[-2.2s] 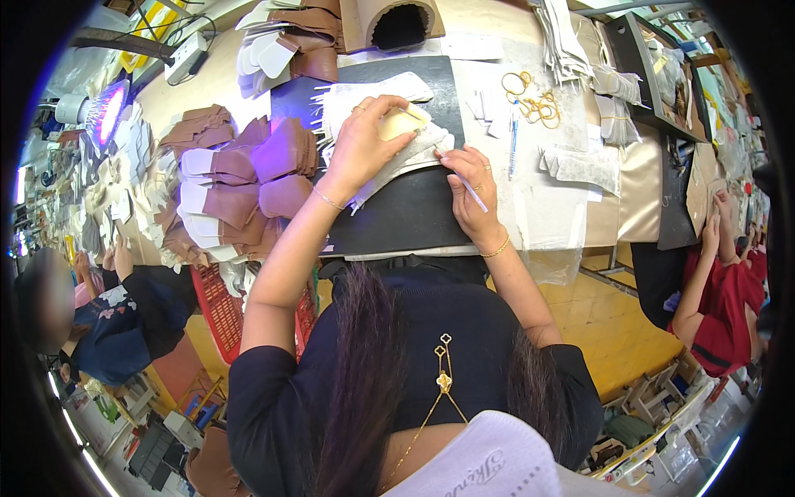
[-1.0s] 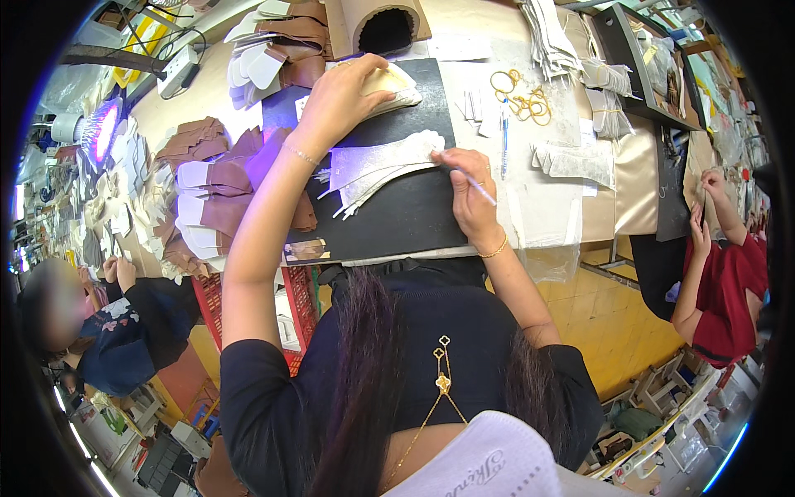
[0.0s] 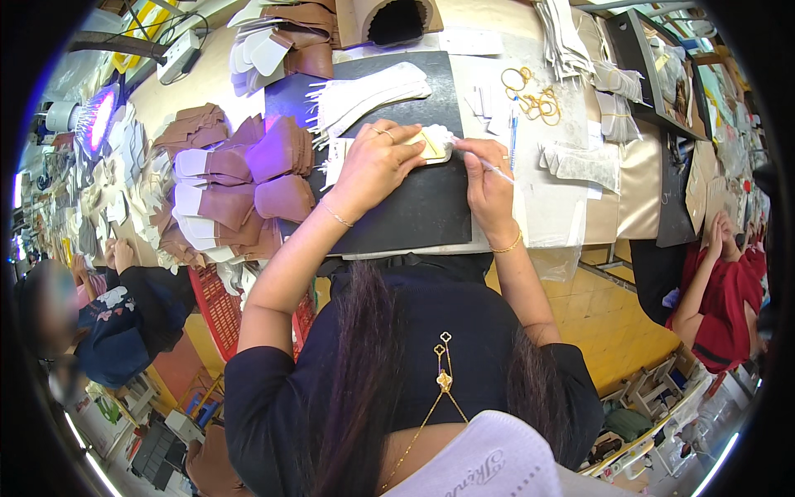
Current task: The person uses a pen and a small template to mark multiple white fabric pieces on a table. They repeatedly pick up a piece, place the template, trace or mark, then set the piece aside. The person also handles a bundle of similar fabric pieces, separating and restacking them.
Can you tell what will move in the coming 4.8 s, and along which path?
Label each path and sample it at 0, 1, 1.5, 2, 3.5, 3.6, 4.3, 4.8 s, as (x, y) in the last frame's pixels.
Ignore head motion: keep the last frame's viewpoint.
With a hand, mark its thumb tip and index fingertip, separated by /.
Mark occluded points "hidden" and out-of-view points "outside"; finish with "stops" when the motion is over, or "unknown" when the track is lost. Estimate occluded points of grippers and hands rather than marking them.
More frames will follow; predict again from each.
pale yellow template: (422, 144) (411, 148) (360, 54) (300, 65) (407, 76) (411, 79) (421, 144) (416, 141)
white marking pen: (489, 165) (482, 163) (473, 175) (471, 172) (502, 126) (510, 134) (502, 172) (472, 150)
white fabric piece: hidden (416, 138) (385, 38) (296, 133) (400, 88) (395, 87) (368, 85) (368, 85)
left hand: (420, 163)/(422, 146) (416, 159)/(415, 133) (385, 70)/(372, 41) (327, 77)/(311, 33) (411, 81)/(409, 69) (405, 96)/(404, 83) (423, 162)/(421, 147) (427, 161)/(423, 147)
right hand: (463, 153)/(459, 145) (461, 149)/(453, 139) (449, 156)/(447, 144) (446, 155)/(443, 141) (471, 107)/(482, 82) (486, 113)/(493, 91) (474, 151)/(467, 135) (440, 139)/(436, 138)

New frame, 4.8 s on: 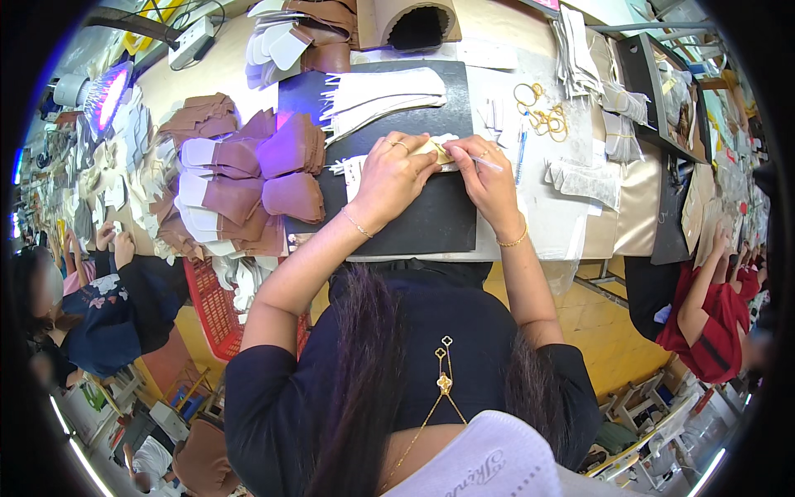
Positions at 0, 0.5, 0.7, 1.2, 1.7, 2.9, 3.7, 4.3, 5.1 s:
pale yellow template: (427, 148) (426, 147) (431, 149) (366, 112) (406, 73) (442, 151) (441, 151) (382, 132) (418, 125)
white marking pen: (482, 162) (471, 161) (493, 161) (470, 181) (503, 183) (515, 182) (492, 204) (465, 190) (510, 182)
white fabric piece: hidden hidden hidden (386, 98) (414, 85) (389, 90) (389, 90) (389, 90) hidden
white fabric piece: hidden hidden hidden (403, 165) (403, 165) hidden hidden (398, 116) (398, 89)
left hand: (436, 168)/(434, 154) (436, 168)/(433, 155) (435, 167)/(432, 154) (390, 123)/(370, 87) (413, 82)/(407, 67) (440, 174)/(440, 158) (441, 173)/(442, 157) (404, 143)/(387, 109) (418, 146)/(416, 129)
right hand: (452, 148)/(447, 147) (447, 151)/(446, 150) (468, 151)/(467, 154) (451, 161)/(449, 147) (480, 157)/(476, 143) (496, 160)/(486, 152) (465, 184)/(467, 178) (438, 166)/(438, 152) (492, 156)/(483, 140)

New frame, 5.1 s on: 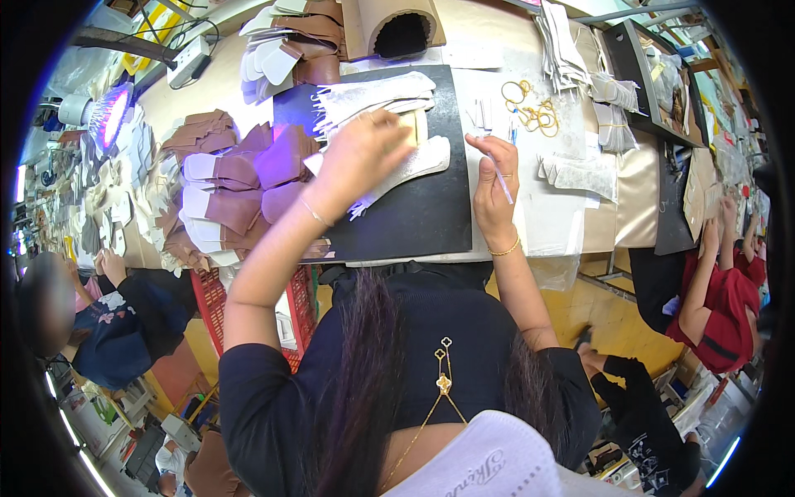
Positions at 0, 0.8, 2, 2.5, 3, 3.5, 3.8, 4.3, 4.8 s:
pale yellow template: (407, 129) (426, 152) (414, 153) (322, 94) (403, 85) (429, 152) stops
white marking pen: (501, 179) (487, 169) (476, 174) (451, 179) (493, 185) (500, 184) (483, 177) (465, 177) (467, 175)
white fabric piece: (410, 164) hidden (414, 160) (341, 78) (412, 92) (371, 98) stops
left hand: (409, 150)/(406, 134) (427, 171)/(427, 156) (423, 164)/(418, 139) (355, 108)/(315, 69) (408, 100)/(400, 90) (431, 172)/(430, 160) stops
right hand: (481, 155)/(472, 139) (462, 155)/(457, 149) (457, 160)/(457, 146) (435, 169)/(434, 154) (473, 166)/(472, 155) (486, 164)/(479, 150) (463, 163)/(460, 156) (446, 165)/(447, 162) (447, 167)/(449, 167)

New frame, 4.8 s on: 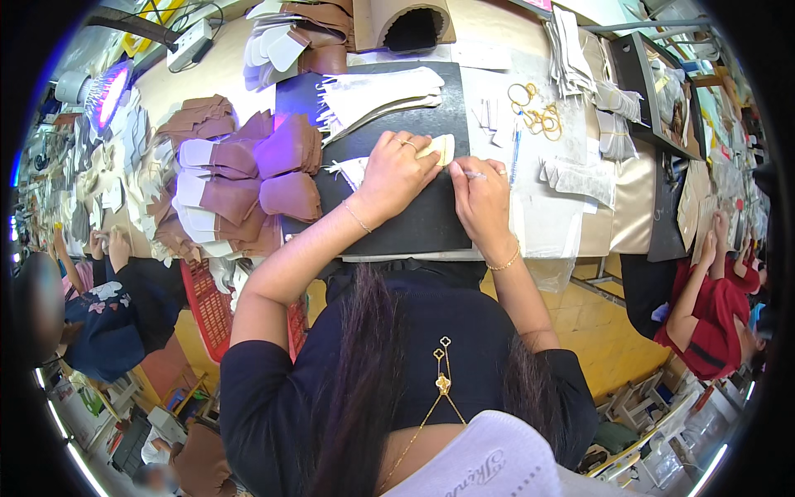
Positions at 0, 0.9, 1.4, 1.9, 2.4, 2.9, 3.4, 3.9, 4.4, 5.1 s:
pale yellow template: (435, 148) (348, 55) (400, 73) (434, 147) (432, 149) (431, 148) (370, 105) (405, 83) (434, 148) (435, 147)
white marking pen: (471, 174) (455, 189) (476, 184) (507, 177) (485, 173) (480, 185) (458, 189) (488, 188) (499, 182) (493, 185)
white fabric piece: hidden (348, 117) (408, 79) (379, 93) (379, 93) (379, 93) (379, 93) hidden hidden hidden
white fabric piece: hidden (393, 165) (393, 165) hidden hidden hidden (386, 91) (416, 85) (381, 91) (381, 91)
left hand: (436, 167)/(436, 154) (374, 62)/(361, 32) (414, 82)/(409, 65) (431, 168)/(432, 153) (430, 168)/(431, 155) (429, 168)/(430, 154) (391, 117)/(377, 89) (403, 107)/(398, 94) (434, 168)/(433, 155) (435, 166)/(434, 151)
right hand: (452, 165)/(453, 165) (436, 171)/(437, 161) (452, 167)/(450, 155) (491, 160)/(484, 145) (463, 159)/(458, 153) (457, 172)/(455, 170) (441, 174)/(447, 164) (467, 170)/(469, 159) (481, 165)/(480, 154) (467, 170)/(462, 166)

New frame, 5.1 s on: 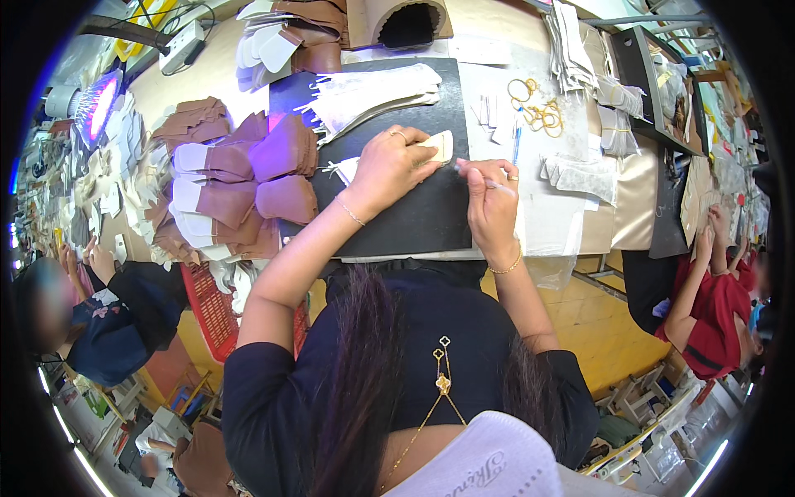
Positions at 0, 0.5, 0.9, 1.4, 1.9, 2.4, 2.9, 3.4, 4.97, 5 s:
pale yellow template: (434, 145) (421, 140) (421, 118) (358, 46) (423, 149) (430, 149) (430, 148) (418, 143) (401, 121) (410, 132)
white marking pen: (493, 184) (491, 182) (491, 167) (449, 179) (493, 180) (488, 180) (468, 175) (475, 184) (486, 192) (489, 189)
white fabric piece: hidden (419, 148) (417, 127) (368, 46) (373, 92) (373, 92) (373, 92) (373, 92) hidden hidden
white fabric piece: hidden hidden (395, 169) (395, 169) hidden hidden hidden (419, 153) (370, 91) (370, 91)
left hand: (433, 164)/(432, 149) (433, 150)/(422, 128) (418, 130)/(412, 116) (369, 57)/(361, 39) (425, 170)/(424, 155) (429, 170)/(428, 156) (431, 168)/(429, 156) (427, 154)/(422, 130) (409, 140)/(404, 108) (414, 152)/(409, 121)
right hand: (466, 169)/(461, 165) (473, 164)/(467, 150) (477, 155)/(461, 138) (430, 168)/(429, 154) (478, 159)/(472, 145) (468, 159)/(462, 153) (449, 163)/(446, 163) (463, 167)/(452, 156) (466, 168)/(460, 156) (474, 166)/(466, 154)

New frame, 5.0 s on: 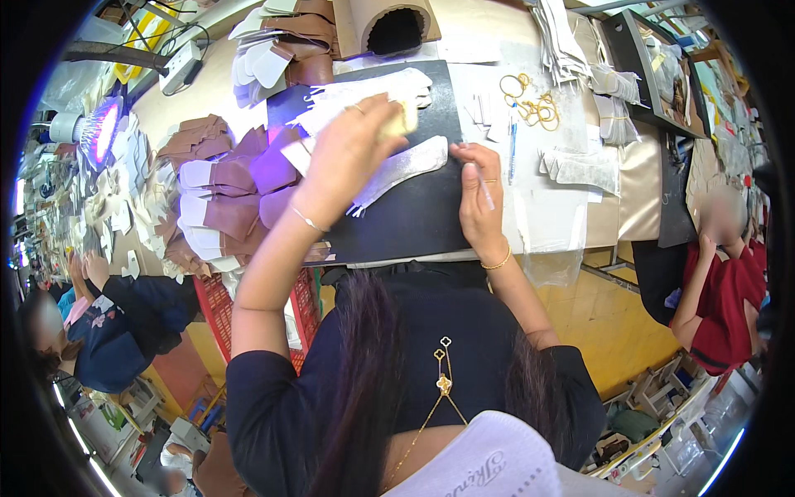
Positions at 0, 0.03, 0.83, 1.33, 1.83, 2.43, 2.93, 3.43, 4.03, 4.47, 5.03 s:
pale yellow template: (394, 122) (403, 132) (424, 149) (422, 148) (407, 148) (373, 78) (422, 148) (424, 146) (425, 147) (396, 139) (365, 69)
white marking pen: (483, 186) (486, 183) (483, 175) (452, 177) (465, 178) (478, 177) (492, 176) (474, 174) (481, 172) (465, 176) (463, 175)
white fabric piece: (400, 168) (400, 168) hidden hidden (413, 139) (380, 74) (331, 89) (331, 89) (331, 89) (331, 89) hidden
white fabric piece: hidden hidden hidden hidden hidden (390, 166) hidden hidden hidden (405, 125) (376, 64)
left hand: (403, 140)/(396, 109) (410, 151)/(401, 121) (425, 174)/(421, 153) (424, 170)/(422, 153) (420, 161)/(412, 138) (382, 97)/(373, 82) (426, 170)/(424, 154) (429, 168)/(427, 153) (429, 168)/(428, 153) (411, 149)/(398, 126) (376, 80)/(367, 63)
right hand: (462, 163)/(455, 152) (469, 161)/(461, 150) (461, 158)/(455, 149) (435, 169)/(434, 164) (448, 162)/(445, 152) (459, 159)/(455, 150) (475, 152)/(467, 143) (452, 159)/(450, 153) (461, 157)/(459, 150) (449, 163)/(450, 152) (449, 160)/(448, 149)

